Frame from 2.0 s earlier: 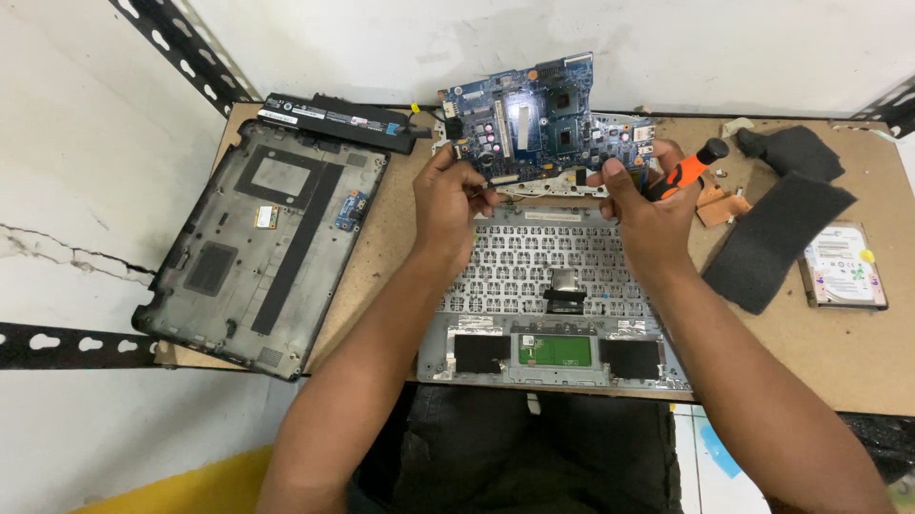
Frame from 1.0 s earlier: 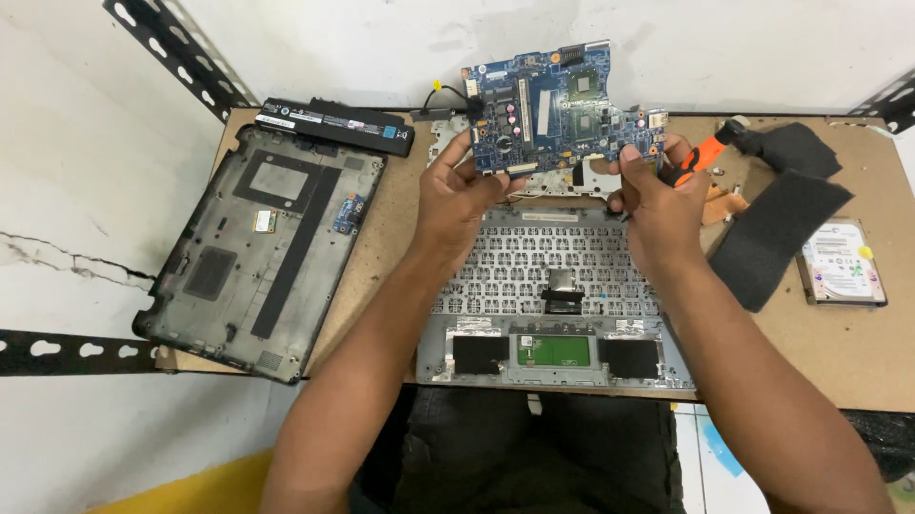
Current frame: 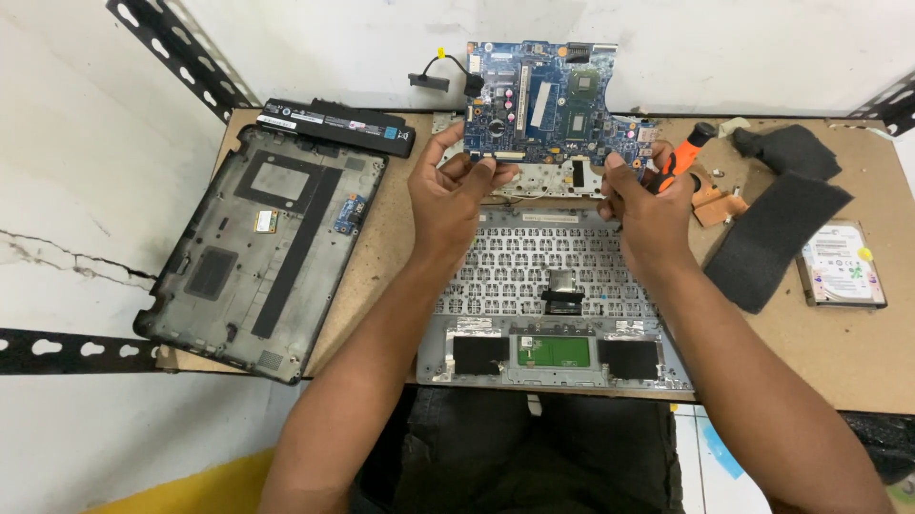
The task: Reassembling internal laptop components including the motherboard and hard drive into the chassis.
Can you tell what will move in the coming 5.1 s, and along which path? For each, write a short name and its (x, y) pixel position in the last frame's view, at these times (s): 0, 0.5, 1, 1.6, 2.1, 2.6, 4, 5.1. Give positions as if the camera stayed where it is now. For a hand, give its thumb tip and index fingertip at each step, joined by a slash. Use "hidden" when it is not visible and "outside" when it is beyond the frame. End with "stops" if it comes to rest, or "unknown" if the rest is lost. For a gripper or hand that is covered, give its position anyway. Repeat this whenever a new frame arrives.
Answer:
left hand: (488, 166)/(470, 126) (486, 166)/(466, 126) (501, 166)/(461, 97) (501, 168)/(471, 106) (497, 173)/(473, 109) (493, 162)/(469, 106) (494, 169)/(459, 108) (499, 177)/(450, 111)
right hand: (617, 159)/(638, 152) (616, 158)/(630, 152) (624, 155)/(656, 143) (623, 157)/(657, 144) (622, 154)/(638, 150) (621, 156)/(638, 151) (621, 158)/(653, 150) (607, 159)/(629, 148)

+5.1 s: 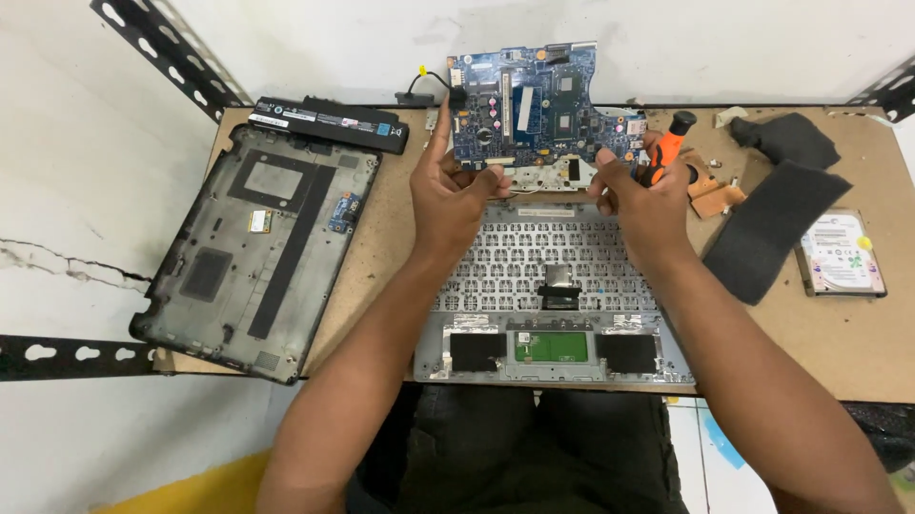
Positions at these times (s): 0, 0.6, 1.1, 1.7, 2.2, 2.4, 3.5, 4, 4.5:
blue laptop motherboard: (539, 110) (541, 108) (544, 108) (534, 108) (533, 106) (534, 105) (530, 135) (512, 147) (533, 168)
orange and black screwdriver: (666, 150) (667, 148) (671, 145) (681, 154) (675, 155) (675, 149) (685, 140) (656, 143) (580, 244)
left hand: (495, 172)/(443, 106) (497, 174)/(444, 111) (495, 174)/(462, 126) (490, 165)/(455, 119) (490, 161)/(470, 129) (489, 163)/(471, 133) (499, 161)/(502, 159) (486, 157)/(503, 155) (512, 170)/(514, 172)
right hand: (603, 152)/(626, 139) (608, 152)/(626, 136) (610, 151)/(627, 126) (605, 153)/(638, 144) (606, 150)/(627, 149) (600, 155)/(629, 154) (610, 147)/(642, 111) (590, 149)/(644, 112) (544, 216)/(529, 210)

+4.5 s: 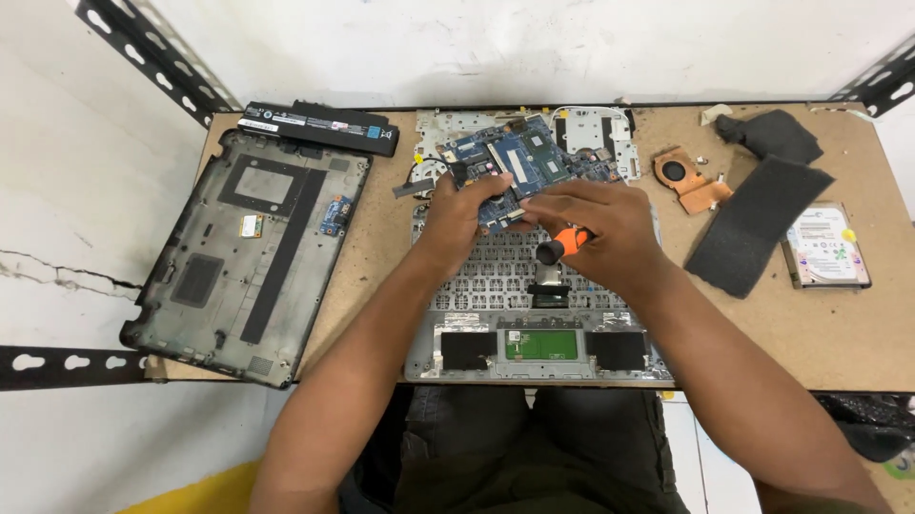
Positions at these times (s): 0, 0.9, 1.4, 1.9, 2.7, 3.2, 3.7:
blue laptop motherboard: (523, 167) (509, 165) (513, 164) (511, 161) (524, 155) (526, 154) (484, 127)
orange and black screwdriver: (570, 241) (530, 249) (537, 252) (535, 249) (536, 253) (531, 256) (560, 241)
left hand: (502, 170)/(505, 171) (494, 177)/(460, 180) (495, 177)/(466, 182) (499, 175)/(466, 177) (508, 189)/(495, 218) (515, 193)/(506, 204) (475, 201)/(475, 186)
right hand: (535, 214)/(520, 208) (538, 221)/(510, 205) (545, 217)/(512, 211) (535, 223)/(511, 213) (535, 229)/(520, 228) (536, 240)/(523, 230) (523, 213)/(535, 200)

